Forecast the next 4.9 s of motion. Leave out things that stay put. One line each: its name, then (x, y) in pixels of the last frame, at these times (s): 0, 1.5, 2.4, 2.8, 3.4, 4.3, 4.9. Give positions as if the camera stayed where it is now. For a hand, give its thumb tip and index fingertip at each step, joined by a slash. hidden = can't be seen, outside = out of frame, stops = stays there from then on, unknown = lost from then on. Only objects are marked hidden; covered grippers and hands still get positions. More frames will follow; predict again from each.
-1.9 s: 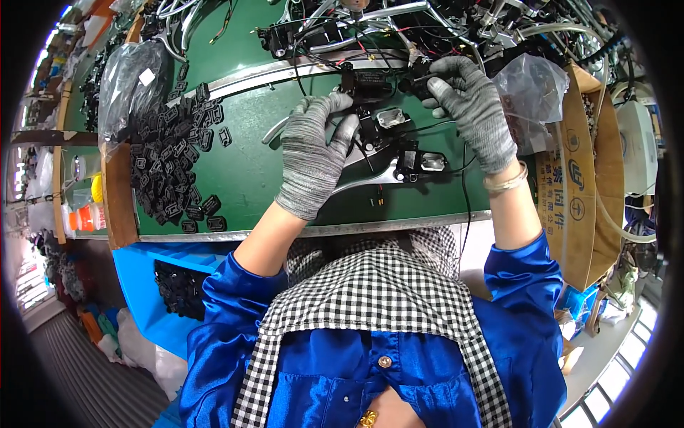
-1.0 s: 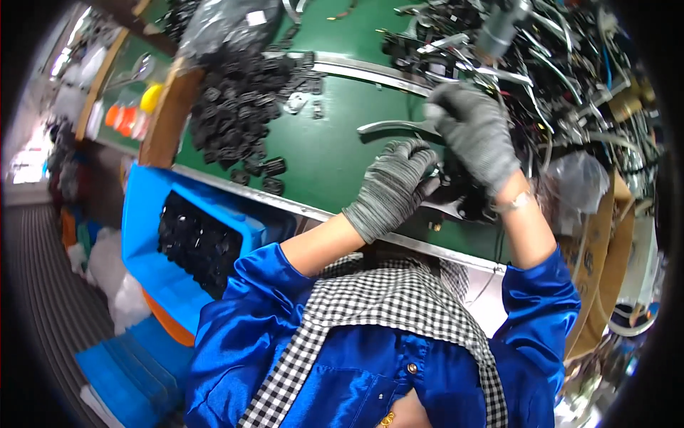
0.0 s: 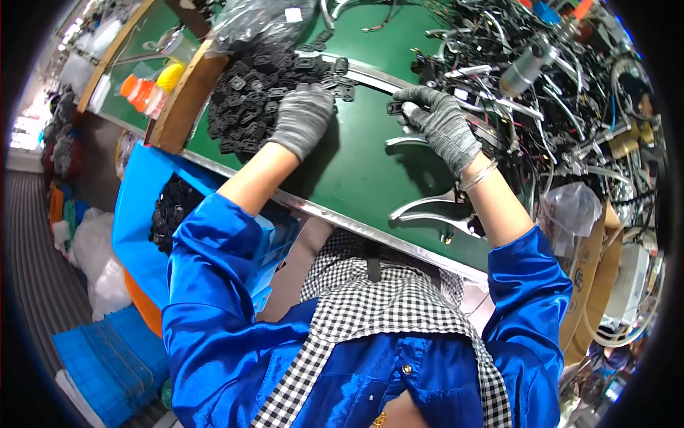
black brake master cylinder with silver lever: (476, 225) (476, 225) (476, 225) (476, 225) (480, 223) (485, 221) (490, 218)
gold pneumatic screw-feeding driver: (631, 137) hidden hidden hidden hidden hidden (589, 237)
black rectangular reservoir cover: (397, 108) (505, 197) (510, 197) (511, 201) (490, 225) (497, 225) (499, 221)
black rectangular reservoir cover: hidden (472, 187) (471, 185) (473, 187) (494, 185) stops
left hand: (323, 106)/(317, 100) (498, 196)/(497, 183) (499, 195)/(498, 181) (502, 194)/(501, 183) (473, 237)/(489, 206) (492, 234)/(495, 205) (494, 226)/(498, 200)
right hand: (405, 109)/(397, 102) (509, 203)/(510, 193) (519, 206)/(512, 196) (520, 205)/(511, 198) (502, 224)/(503, 218) (630, 108)/(633, 106) (621, 228)/(616, 208)

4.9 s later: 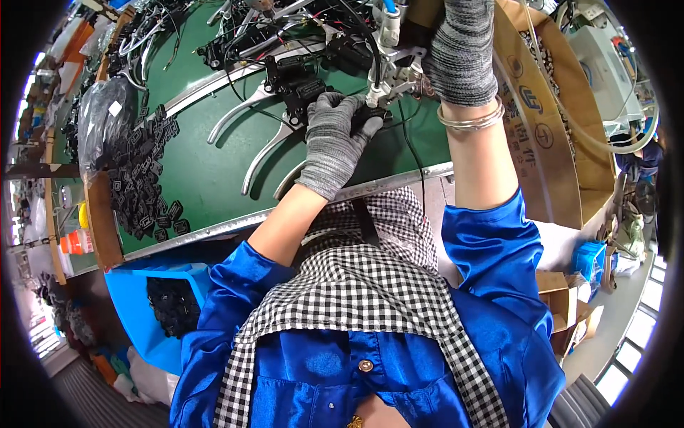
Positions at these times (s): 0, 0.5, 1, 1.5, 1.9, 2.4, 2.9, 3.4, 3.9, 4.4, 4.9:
black brake master cylinder with silver lever: (299, 101) (299, 101) (299, 101) (299, 101) (299, 101) (305, 102) (309, 104) (307, 103) (317, 101) (317, 99) (313, 103)
black brake master cylinder with silver lever: (361, 120) (359, 119) (360, 117) (362, 119) (363, 116) (386, 137) stops
gold pneumatic screw-feeding driver: (419, 24) (416, 34) outside (400, 15) (382, 24) outside outside (327, 4) outside (309, 4) outside
black rectangular reservoir cover: (373, 114) (371, 114) (372, 110) (373, 114) (374, 111) (403, 129) stops
black rectangular reservoir cover: (310, 89) (310, 89) (310, 89) (310, 89) (310, 89) (314, 92) (317, 95) (315, 94) (326, 92) stops
left hand: (376, 123)/(358, 96) (373, 123)/(358, 100) (377, 124)/(359, 101) (376, 124)/(358, 99) (379, 123)/(357, 91) (356, 115)/(326, 87) (326, 108)/(307, 88) (327, 107)/(307, 89) (338, 104)/(319, 84) (339, 106)/(317, 80) (336, 104)/(305, 74)

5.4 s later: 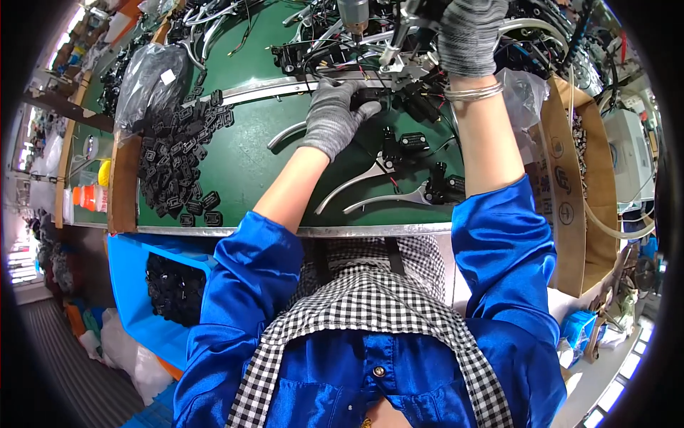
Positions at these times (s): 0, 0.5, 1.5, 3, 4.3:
black brake master cylinder with silver lever: (353, 101) (363, 115) (378, 118) (337, 115) (344, 107)
gold pneumatic screw-feeding driver: (430, 13) (411, 30) (435, 11) outside outside
silver pneumatic screwdriver: (354, 11) (354, 11) (354, 11) (354, 11) (375, 17)
left hand: (374, 108)/(358, 82) (380, 121)/(368, 99) (394, 122)/(378, 103) (359, 120)/(351, 95) (357, 116)/(347, 98)
right hand: outside outside outside outside (340, 29)/(347, 39)

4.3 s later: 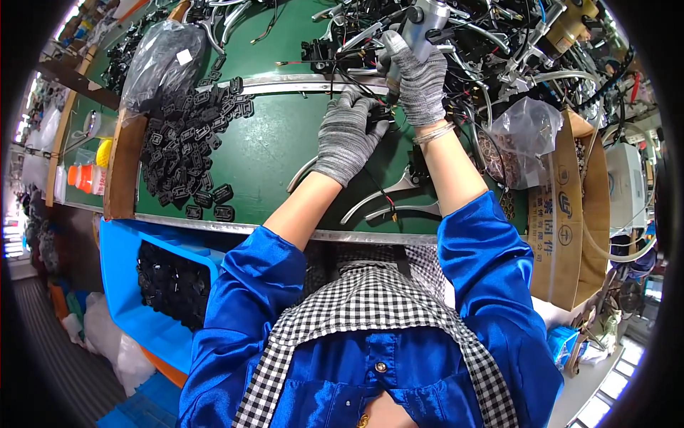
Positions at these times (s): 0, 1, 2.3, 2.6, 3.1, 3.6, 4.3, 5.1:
black brake master cylinder with silver lever: (369, 113) (370, 117) (371, 116) (370, 117) (368, 118) (367, 119) (411, 139) (377, 113)
black brake master cylinder with silver lever: (419, 166) (419, 166) (419, 166) (419, 166) (419, 166) (419, 166) (419, 166) (359, 161)
black brake master cylinder with silver lever: (453, 201) (453, 201) (453, 201) (453, 201) (453, 201) (453, 201) (429, 173) (402, 144)
silver pneumatic screwdriver: (421, 32) (414, 42) (409, 44) (410, 47) (416, 31) (417, 9) stops
right hand: (385, 37)/(387, 48) (381, 50)/(384, 57) (382, 52)/(381, 63) (381, 53)/(380, 65) (383, 13)/(389, 10) (487, 209)/(496, 186) (430, 198)/(440, 176) (572, 257)/(572, 251)

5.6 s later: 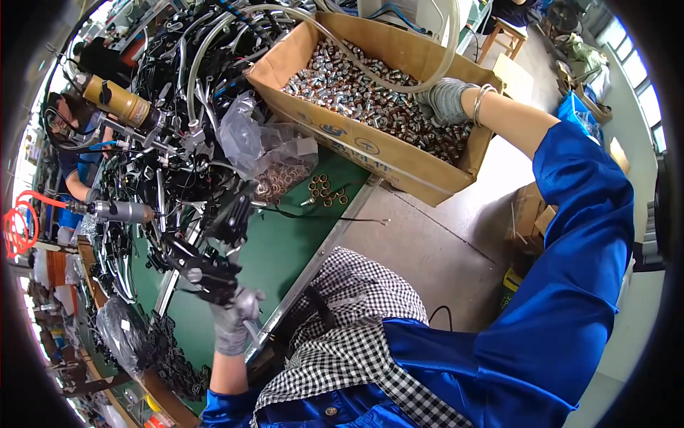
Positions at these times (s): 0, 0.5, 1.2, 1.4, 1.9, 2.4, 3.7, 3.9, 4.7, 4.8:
black brake master cylinder with silver lever: (190, 263) (147, 301) (170, 326) (174, 314) (180, 310) (169, 278) (181, 296) (202, 301) (192, 307) (189, 307)
black brake master cylinder with silver lever: (217, 285) (184, 316) (207, 329) (212, 318) (221, 313) (201, 266) (212, 302) (240, 316) (249, 350) (245, 353)
black brake master cylinder with silver lever: (229, 223) (163, 238) (185, 264) (194, 252) (204, 244) (188, 207) (191, 238) (230, 248) (229, 293) (226, 295)
silver banjo bolt with copper washers: hidden hidden (292, 234) (285, 225) (252, 227) hidden (218, 201) (173, 208) (191, 281) (191, 277)
left hand: (252, 299)/(242, 294) (219, 310)/(219, 288) (227, 315)/(226, 314) (227, 309)/(226, 308) (234, 305)/(234, 304) (238, 270)/(227, 265) (233, 307)/(227, 297) (268, 315)/(247, 305) (254, 321)/(230, 300) (254, 323)/(227, 299)
right hand: (441, 124)/(431, 115) (444, 135)/(444, 122) (294, 241)/(287, 229) (285, 229)/(279, 215) (252, 226)/(254, 223) (236, 264)/(240, 270) (217, 199)/(219, 188) (177, 214)/(178, 198) (201, 284)/(184, 267) (201, 283)/(182, 269)

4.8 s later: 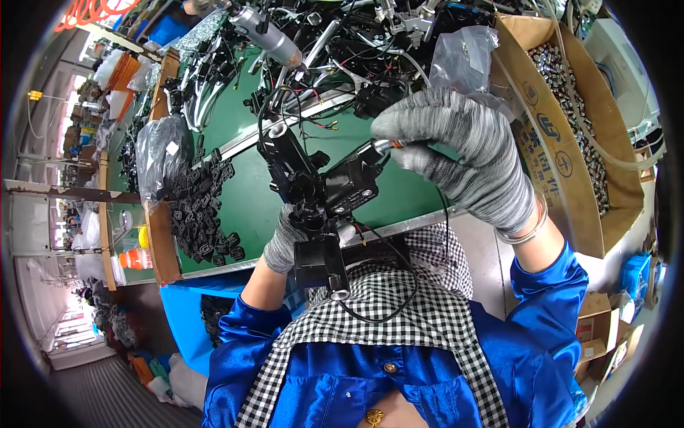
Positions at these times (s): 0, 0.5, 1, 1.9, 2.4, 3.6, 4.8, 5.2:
black brake master cylinder with silver lever: (292, 169) (289, 166) (295, 172) (295, 159) (319, 141) (361, 128) (361, 159) (365, 146)
black brake master cylinder with silver lever: (321, 255) (329, 250) (343, 248) (346, 247) (360, 237) (395, 221) (375, 246) (373, 238)
black brake master cylinder with silver lever: (348, 184) (354, 183) (361, 182) (355, 175) (380, 169) (413, 152) (405, 189) (406, 182)
silver banjo bolt with copper washers: (387, 144) (394, 141) (403, 143) (414, 140) (426, 138) (452, 120) (444, 172) (450, 162)
silver banjo bolt with copper washers: hidden hidden hidden hidden hidden (435, 63) (418, 129) (389, 119)
left hand: (353, 230)/(344, 188) (335, 220)/(328, 193) (327, 213)/(328, 190) (330, 209)/(338, 184) (362, 193)/(362, 170) (371, 202)/(373, 185) (353, 224)/(354, 202) (363, 218)/(368, 198)
right hand: (393, 160)/(386, 128) (398, 139)/(402, 118) (408, 135)/(389, 108) (440, 148)/(436, 124) (554, 59)/(559, 65) (451, 77)/(435, 43) (430, 123)/(437, 119) (510, 35)/(507, 39)

